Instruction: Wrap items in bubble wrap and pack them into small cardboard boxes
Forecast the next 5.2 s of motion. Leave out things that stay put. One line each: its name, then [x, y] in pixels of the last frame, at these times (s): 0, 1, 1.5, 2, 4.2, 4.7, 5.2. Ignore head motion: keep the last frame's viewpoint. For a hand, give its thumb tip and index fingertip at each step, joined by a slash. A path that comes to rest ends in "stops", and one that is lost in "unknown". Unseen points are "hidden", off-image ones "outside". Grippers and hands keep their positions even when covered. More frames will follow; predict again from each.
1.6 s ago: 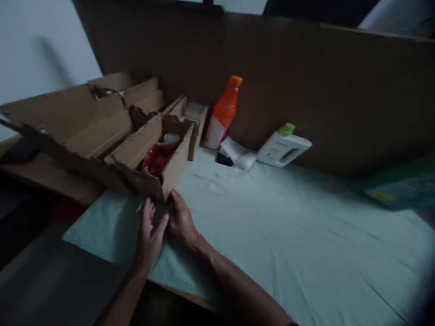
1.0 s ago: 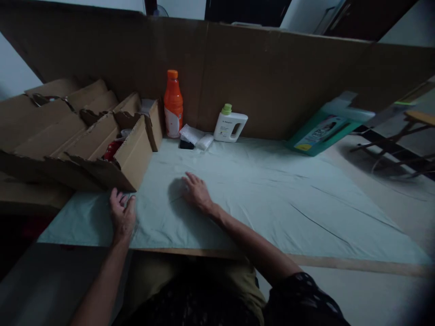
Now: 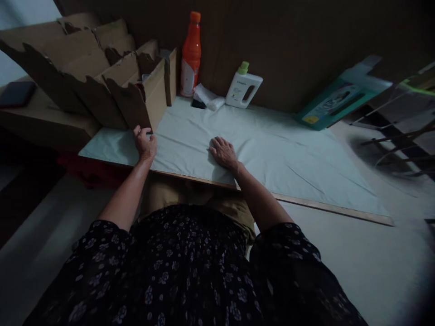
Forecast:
left hand: [150, 138]/[151, 130] [172, 142]/[177, 140] unknown
right hand: [210, 147]/[211, 139] [211, 154]/[210, 144] [184, 117]/[175, 120] [148, 66]/[150, 69] [137, 55]/[138, 52] [138, 61]/[135, 65] [128, 50]/[127, 53]

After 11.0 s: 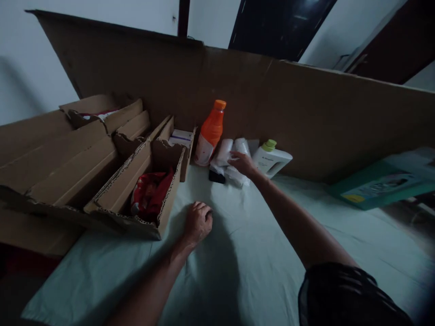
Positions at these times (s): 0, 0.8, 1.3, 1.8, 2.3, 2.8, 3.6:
long bubble wrap strip: hidden hidden hidden [108, 94] [245, 160] [261, 182] [255, 179]
right hand: [225, 158]/[228, 155] [101, 113]/[106, 112] unknown

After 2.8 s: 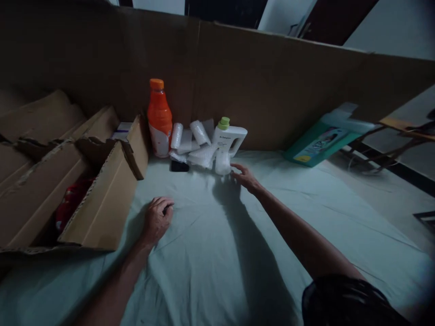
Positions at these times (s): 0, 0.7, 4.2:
small cardboard box with red packets: [85, 199] [85, 199] [217, 209]
long bubble wrap strip: [223, 161] [214, 159] [214, 159]
left hand: [170, 206]/[176, 205] [172, 208]/[177, 204] [151, 237]/[166, 227]
right hand: [229, 172]/[228, 166] [216, 173]/[215, 169] [238, 230]/[236, 216]

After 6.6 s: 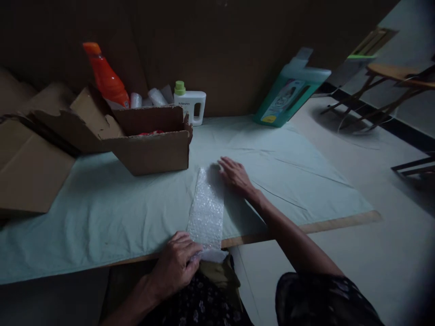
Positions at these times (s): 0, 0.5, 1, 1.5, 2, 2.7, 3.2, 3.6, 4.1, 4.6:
small cardboard box with red packets: [151, 142] [151, 142] [163, 131] [167, 130] stops
long bubble wrap strip: [207, 213] [207, 231] [207, 231] [206, 233] [192, 212] [187, 209] [184, 197] [185, 195] [185, 202] [183, 206]
left hand: [197, 251]/[204, 255] [148, 204]/[145, 185] [151, 157]/[141, 141] [164, 233]/[169, 229] unknown
right hand: [219, 174]/[214, 165] [194, 173]/[192, 159] [188, 154]/[188, 145] [213, 177]/[213, 174] [185, 168]/[184, 165] [215, 238]/[199, 227] [202, 210]/[203, 194] [203, 228]/[198, 223] [201, 230]/[198, 219] [196, 230]/[191, 218]

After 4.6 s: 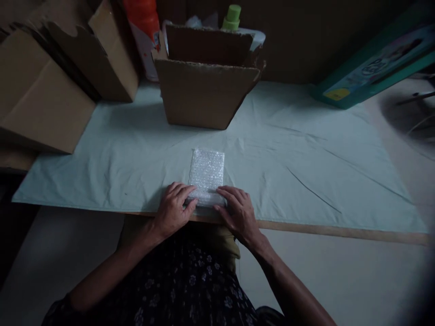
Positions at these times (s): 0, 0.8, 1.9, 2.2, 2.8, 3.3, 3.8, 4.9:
small cardboard box with red packets: [206, 81] [206, 81] [206, 81] [206, 81] [205, 102] [192, 137] [188, 131] [246, 150]
long bubble wrap strip: [207, 179] [207, 178] [197, 186] [212, 180] [292, 159] [222, 130] [216, 127] [280, 157]
left hand: [195, 197]/[200, 189] [201, 187]/[200, 175] [189, 186]/[184, 169] [195, 162]/[190, 140] [179, 112]/[190, 113] [166, 168]/[187, 162] [148, 178]/[114, 144] [206, 163]/[201, 143]
right hand: [216, 205]/[213, 192] [213, 198]/[210, 188] [210, 200]/[215, 177] [226, 187]/[226, 183] [306, 175]/[306, 162] [226, 129]/[236, 133] [313, 126]/[315, 118] [259, 192]/[271, 165]

